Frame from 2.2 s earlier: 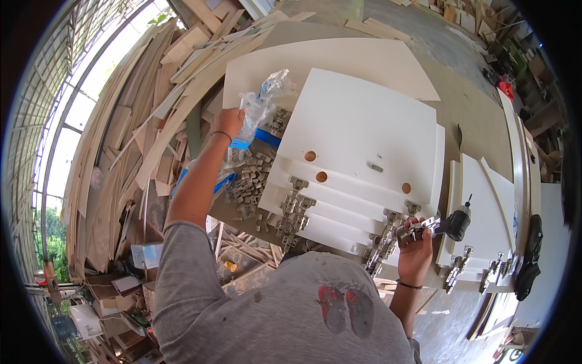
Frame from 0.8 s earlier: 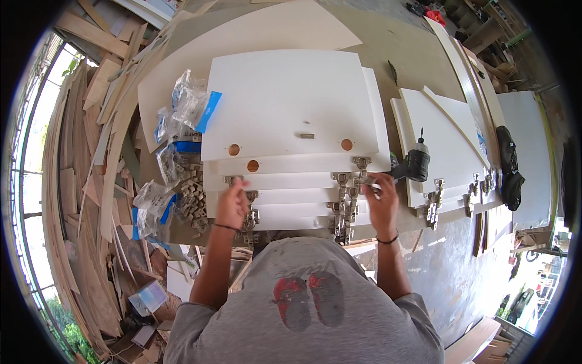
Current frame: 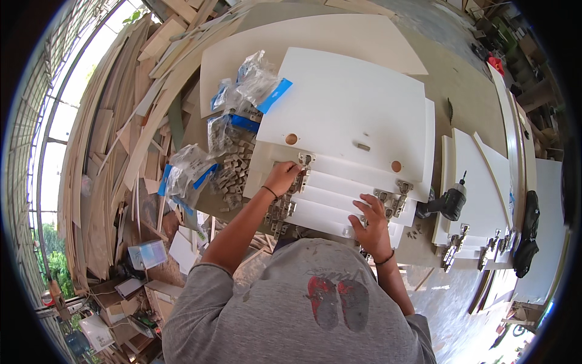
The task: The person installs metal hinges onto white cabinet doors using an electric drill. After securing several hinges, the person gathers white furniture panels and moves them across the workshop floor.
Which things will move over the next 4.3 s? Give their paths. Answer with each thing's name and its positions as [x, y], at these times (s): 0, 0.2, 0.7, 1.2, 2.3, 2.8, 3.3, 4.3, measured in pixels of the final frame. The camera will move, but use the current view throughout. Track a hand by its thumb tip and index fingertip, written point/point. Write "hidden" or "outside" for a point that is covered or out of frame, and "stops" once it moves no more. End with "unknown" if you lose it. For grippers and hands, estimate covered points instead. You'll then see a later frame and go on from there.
black cordless drill: [450, 202] [450, 202] [449, 203] [452, 209] [413, 243] [428, 247] [435, 244] [440, 202]
metal cabinet hinge: [304, 165] [304, 165] [314, 182] stops
left hand: [300, 167]/[298, 173] [294, 159]/[294, 162] [304, 183]/[307, 177] [341, 189]/[341, 192] [384, 194]/[382, 204] [397, 197]/[400, 180] [399, 200]/[394, 196] [401, 204]/[397, 198]
right hand: [353, 219]/[356, 204] [380, 218]/[385, 206] [427, 208]/[441, 204] [443, 205]/[450, 203] [395, 258]/[407, 239] [410, 252]/[422, 246] [419, 250]/[429, 245] [435, 215]/[437, 209]

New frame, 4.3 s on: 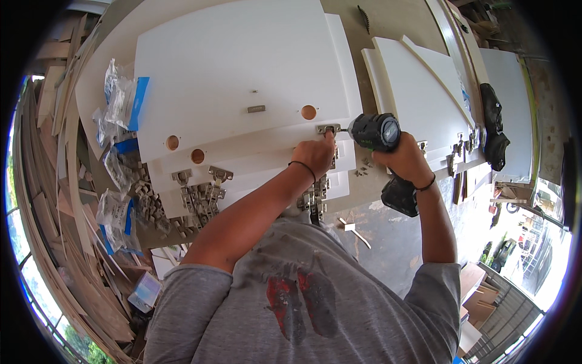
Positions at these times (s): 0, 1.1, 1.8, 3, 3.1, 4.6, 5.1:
black cordless drill: [380, 141] [373, 131] [370, 129] [370, 168] [366, 168] [360, 140] [352, 124]
left hand: [334, 147]/[326, 142] [333, 147]/[327, 139] [334, 147]/[327, 140] [316, 141]/[324, 139] [315, 140]/[323, 137] [323, 139]/[328, 137] [308, 155]/[315, 144]
right hand: [378, 155]/[380, 144] [373, 147]/[371, 134] [373, 145]/[371, 133] [367, 184]/[368, 163] [364, 187]/[364, 164] [358, 155]/[362, 145] [357, 143]/[351, 126]

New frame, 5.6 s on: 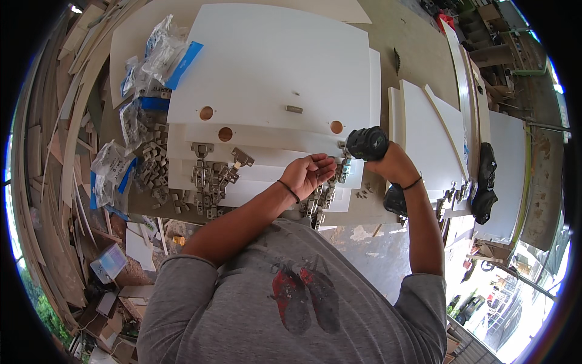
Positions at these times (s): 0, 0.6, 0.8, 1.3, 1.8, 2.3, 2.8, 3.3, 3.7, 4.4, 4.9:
black cordless drill: [369, 147] [370, 149] [368, 148] [376, 164] [322, 193] [288, 221] [280, 221] [283, 215] [280, 219] [286, 215] [300, 204]
left hand: [315, 167]/[325, 157] [305, 172]/[314, 156] [292, 171]/[299, 156] [229, 183]/[234, 172] [228, 183]/[229, 166] [228, 182]/[237, 168] [218, 176]/[229, 169] [227, 183]/[224, 182] [229, 188]/[231, 185] [233, 185]/[238, 181] [240, 177]/[236, 162]
right hand: [370, 164]/[370, 151] [371, 164]/[371, 152] [371, 166]/[371, 152] [367, 180]/[372, 163] [310, 208]/[318, 186] [280, 235]/[285, 211] [269, 236]/[275, 211] [270, 231]/[281, 203] [269, 235]/[272, 211] [277, 230]/[282, 208] [285, 218]/[292, 198]

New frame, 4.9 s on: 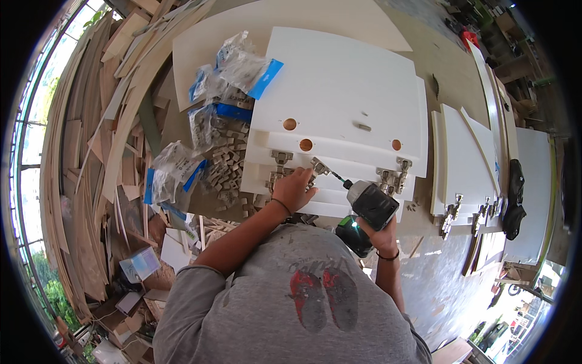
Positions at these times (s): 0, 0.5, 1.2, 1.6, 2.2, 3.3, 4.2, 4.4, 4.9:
black cordless drill: [371, 207] [373, 209] [373, 207] [371, 196] [352, 143] [339, 134] stops
metal cabinet hinge: [319, 168] [310, 161] [307, 145] stops
left hand: [313, 185]/[310, 171] [311, 176]/[309, 164] [310, 157]/[308, 147] [313, 157]/[307, 154] [310, 154]/[307, 153] [308, 155]/[309, 154] stops
right hand: [357, 220]/[364, 203] [361, 221]/[370, 205] [361, 221]/[368, 203] [361, 208]/[369, 191] [358, 159]/[361, 150] [348, 149]/[352, 141] stops

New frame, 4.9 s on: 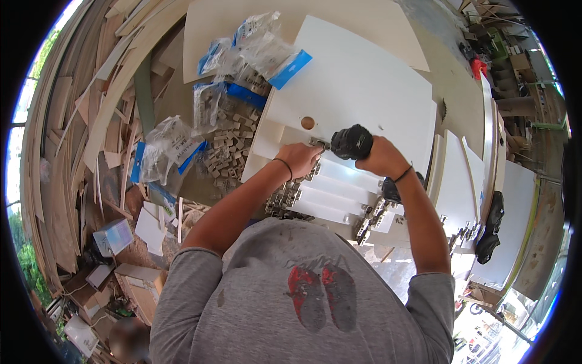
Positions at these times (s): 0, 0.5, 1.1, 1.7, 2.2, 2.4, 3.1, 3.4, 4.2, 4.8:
black cordless drill: [355, 146] [386, 224] [394, 226] [384, 191] [383, 188] [377, 187] [346, 152] [338, 143] [331, 137] [359, 121]
left hand: [314, 157]/[319, 152] [365, 137]/[366, 132] [369, 141]/[368, 143] [337, 148]/[339, 154] [336, 149]/[334, 156] [333, 151]/[333, 159] [318, 151]/[319, 148] [317, 152]/[319, 149] [287, 156]/[296, 148] [270, 157]/[282, 153]
right hand: [358, 163]/[362, 155] [373, 235]/[380, 219] [376, 234]/[391, 216] [370, 206]/[379, 185] [371, 204]/[382, 180] [367, 204]/[374, 181] [349, 167]/[352, 159] [346, 158]/[347, 147] [346, 151]/[348, 142] [369, 139]/[366, 124]

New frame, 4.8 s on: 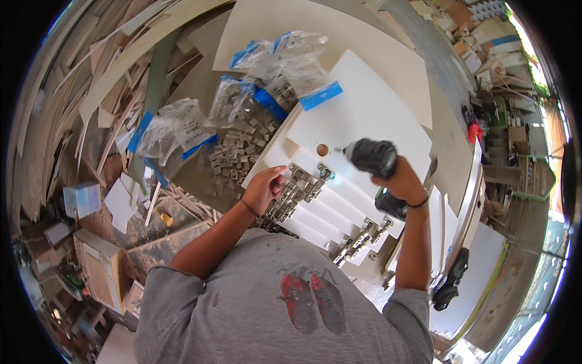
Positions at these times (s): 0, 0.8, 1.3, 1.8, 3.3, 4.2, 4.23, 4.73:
black cordless drill: [375, 162] [426, 163] stops
clear plastic bag with blue header: [311, 82] [311, 82] [311, 82] [311, 82] [311, 82] [298, 63] [292, 62] [228, 111]
small metal hinge cover plate: [374, 180] [374, 180] [374, 180] [322, 148] hidden hidden hidden hidden
left hand: [277, 170]/[288, 170] [273, 161]/[279, 159] [255, 167]/[260, 164] [252, 173]/[258, 170] [268, 178]/[267, 170] [277, 51]/[274, 50] [270, 45]/[268, 44] [198, 97]/[197, 96]
right hand: [375, 178]/[375, 164] [414, 158]/[418, 155] [387, 176]/[399, 175] [290, 159]/[305, 140] [364, 254]/[367, 252] stops

